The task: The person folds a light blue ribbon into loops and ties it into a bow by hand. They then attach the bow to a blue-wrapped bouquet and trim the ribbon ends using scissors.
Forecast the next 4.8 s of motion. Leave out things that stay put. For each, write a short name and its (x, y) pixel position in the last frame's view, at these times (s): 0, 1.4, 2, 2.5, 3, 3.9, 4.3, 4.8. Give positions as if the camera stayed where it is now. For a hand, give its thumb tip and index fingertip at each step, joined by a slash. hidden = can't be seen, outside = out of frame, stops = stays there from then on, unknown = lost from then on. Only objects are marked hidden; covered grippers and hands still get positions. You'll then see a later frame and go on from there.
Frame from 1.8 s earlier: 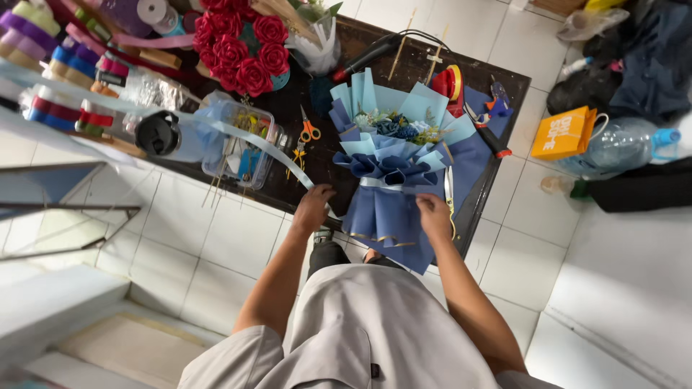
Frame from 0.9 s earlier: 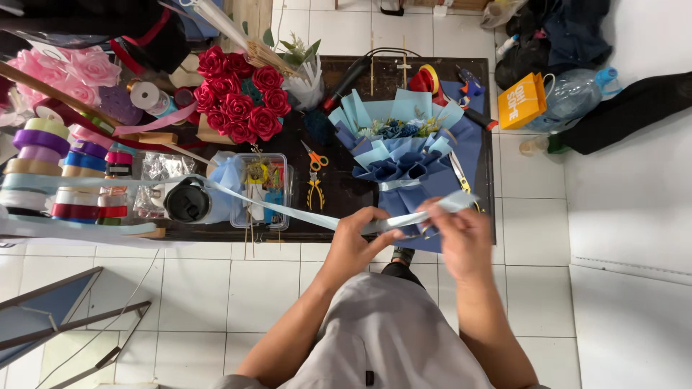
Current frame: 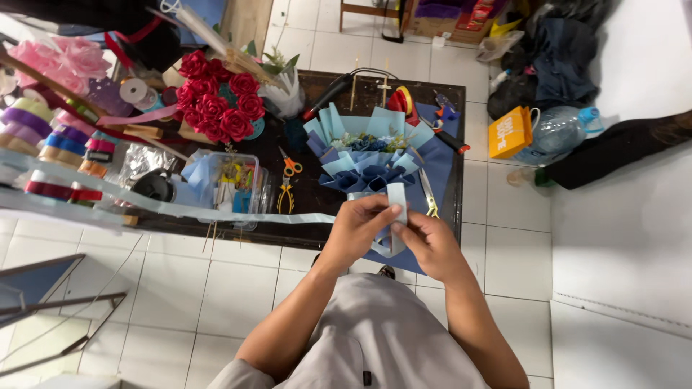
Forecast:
light blue satin ribbon: (396, 203) (369, 215) (365, 215) (354, 210) (358, 206) (357, 204) (338, 217) (349, 210)
left hand: (405, 212)/(408, 209) (359, 200)/(368, 189) (349, 222)/(362, 230) (359, 237)/(356, 230) (349, 238)/(358, 228) (333, 221)/(331, 211) (321, 213)/(321, 196) (307, 219)/(304, 201)
right hand: (394, 226)/(393, 238) (368, 229)/(379, 245) (375, 211)/(365, 201) (356, 211)/(356, 201) (357, 205)/(359, 193) (370, 214)/(373, 207) (353, 235)/(360, 213) (367, 222)/(375, 208)

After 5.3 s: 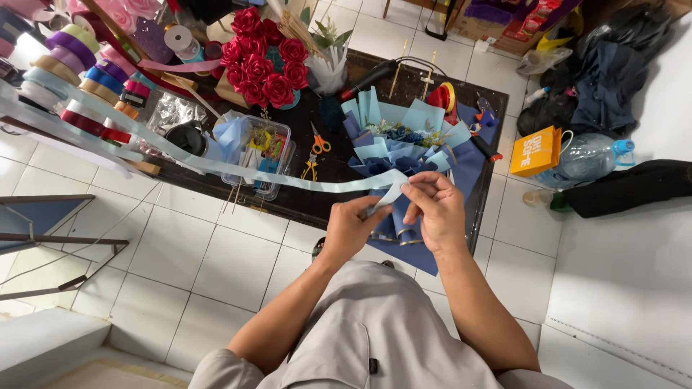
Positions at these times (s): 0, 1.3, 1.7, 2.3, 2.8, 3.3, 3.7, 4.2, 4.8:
light blue satin ribbon: (393, 186) (384, 208) (382, 205) (393, 190) (386, 197) (386, 201) (380, 192) (382, 200) (376, 213)
left hand: (390, 209)/(388, 203) (372, 202)/(380, 194) (381, 211)/(384, 201) (362, 195)/(370, 180) (367, 188)/(363, 172) (391, 197)/(375, 170) (383, 190)/(376, 176) (380, 188)/(383, 178) (378, 216)/(380, 197)
right hand: (405, 187)/(412, 182) (400, 200)/(400, 193) (392, 208)/(396, 204) (396, 189)/(394, 203) (384, 204)/(391, 217) (383, 213)/(383, 222) (392, 203)/(386, 211) (389, 203)/(382, 212) (388, 212)/(379, 206)

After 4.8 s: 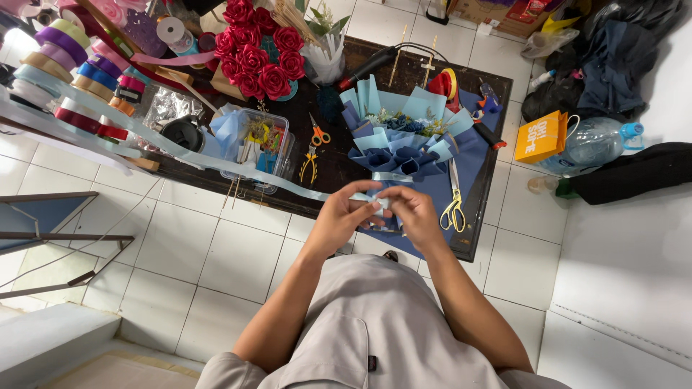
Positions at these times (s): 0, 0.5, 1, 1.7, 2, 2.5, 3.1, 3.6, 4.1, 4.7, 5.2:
light blue satin ribbon: (378, 203) (382, 189) (377, 202) (351, 192) (369, 195) (360, 204) (398, 185) (334, 188) (360, 227) (307, 186) (368, 202)
left hand: (380, 206)/(382, 187) (381, 215)/(377, 191) (370, 207)/(373, 185) (348, 191)/(344, 159) (365, 201)/(374, 176) (346, 180)/(349, 152) (366, 211)/(364, 184) (330, 190)/(329, 168) (359, 239)/(358, 214) (277, 175)/(260, 146) (369, 205)/(372, 174)
right hand: (391, 202)/(381, 196) (381, 197)/(390, 180) (380, 218)/(388, 200) (369, 225)/(370, 219) (371, 215)/(357, 200) (363, 233)/(370, 234) (402, 183)/(409, 181) (379, 237)/(375, 230) (354, 222)/(349, 218) (362, 218)/(366, 227) (360, 224)/(359, 219)

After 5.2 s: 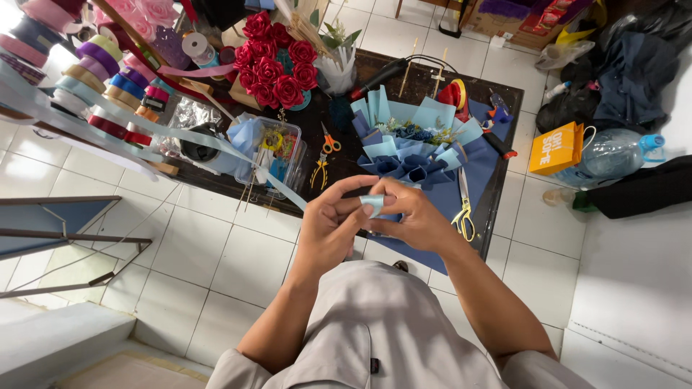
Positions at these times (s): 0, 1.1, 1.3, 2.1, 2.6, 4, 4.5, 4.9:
light blue satin ribbon: (372, 204) (382, 192) (371, 207) (373, 210) (382, 215) (346, 214) (310, 208) (374, 215)
left hand: (373, 207)/(376, 177) (352, 208)/(352, 193) (347, 198)/(330, 178) (372, 221)/(386, 218) (370, 233)/(385, 224) (295, 191)/(299, 183) (227, 191)/(218, 170) (389, 231)/(399, 212)
right hand: (364, 227)/(363, 222) (391, 199)/(408, 179) (377, 227)/(395, 204) (369, 236)/(365, 231) (394, 210)/(384, 205) (373, 243)/(384, 219) (386, 238)/(394, 226) (363, 234)/(357, 212)

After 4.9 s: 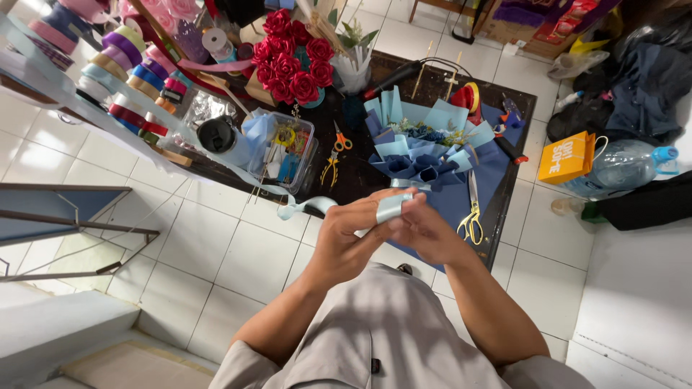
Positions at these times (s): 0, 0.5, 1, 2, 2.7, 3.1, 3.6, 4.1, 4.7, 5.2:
light blue satin ribbon: (390, 207) (430, 221) (501, 265) (456, 221) (488, 274) (458, 262) (407, 221) (415, 166) (463, 163) (455, 124)
left hand: (407, 221)/(417, 202) (453, 176)/(462, 168) (501, 197)/(469, 206) (479, 220)/(487, 145) (473, 344)/(517, 282) (445, 326)/(469, 265) (393, 274)/(400, 243) (389, 167)/(428, 154) (419, 205)/(434, 166) (478, 145)/(479, 40)
right hand: (377, 228)/(372, 205) (436, 248)/(422, 237) (512, 330)/(495, 331) (470, 293)/(462, 303) (509, 236)/(500, 225) (476, 219)/(479, 201) (493, 176)/(492, 167) (469, 268)/(477, 270) (502, 175)/(477, 201) (463, 204)/(435, 228)

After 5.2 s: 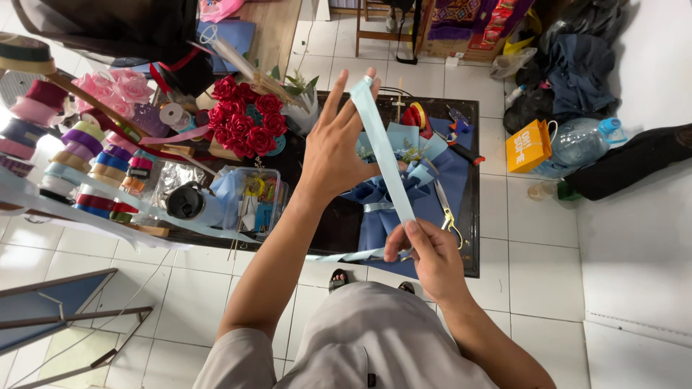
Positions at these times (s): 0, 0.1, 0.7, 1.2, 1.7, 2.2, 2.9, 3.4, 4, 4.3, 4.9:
light blue satin ribbon: (383, 153) (387, 154) (361, 197) (385, 236) (386, 249) (403, 249) (393, 247) (400, 241) (386, 241) (384, 240) (395, 232)
left hand: (410, 166)/(379, 81) (414, 169)/(381, 81) (370, 241)/(403, 139) (398, 308)/(422, 206) (394, 310)/(408, 227) (398, 326)/(423, 248) (389, 316)/(413, 245) (401, 315)/(408, 254) (401, 293)/(400, 217) (396, 283)/(403, 224) (383, 265)/(384, 245)
right hand: (409, 222)/(392, 249) (416, 225)/(399, 249) (437, 268)/(434, 257) (441, 210)/(440, 210) (428, 207)/(425, 207) (427, 198)/(419, 201) (422, 199)/(420, 194) (412, 187)/(417, 180) (401, 181)/(408, 176) (414, 191)/(420, 187) (388, 240)/(389, 241)

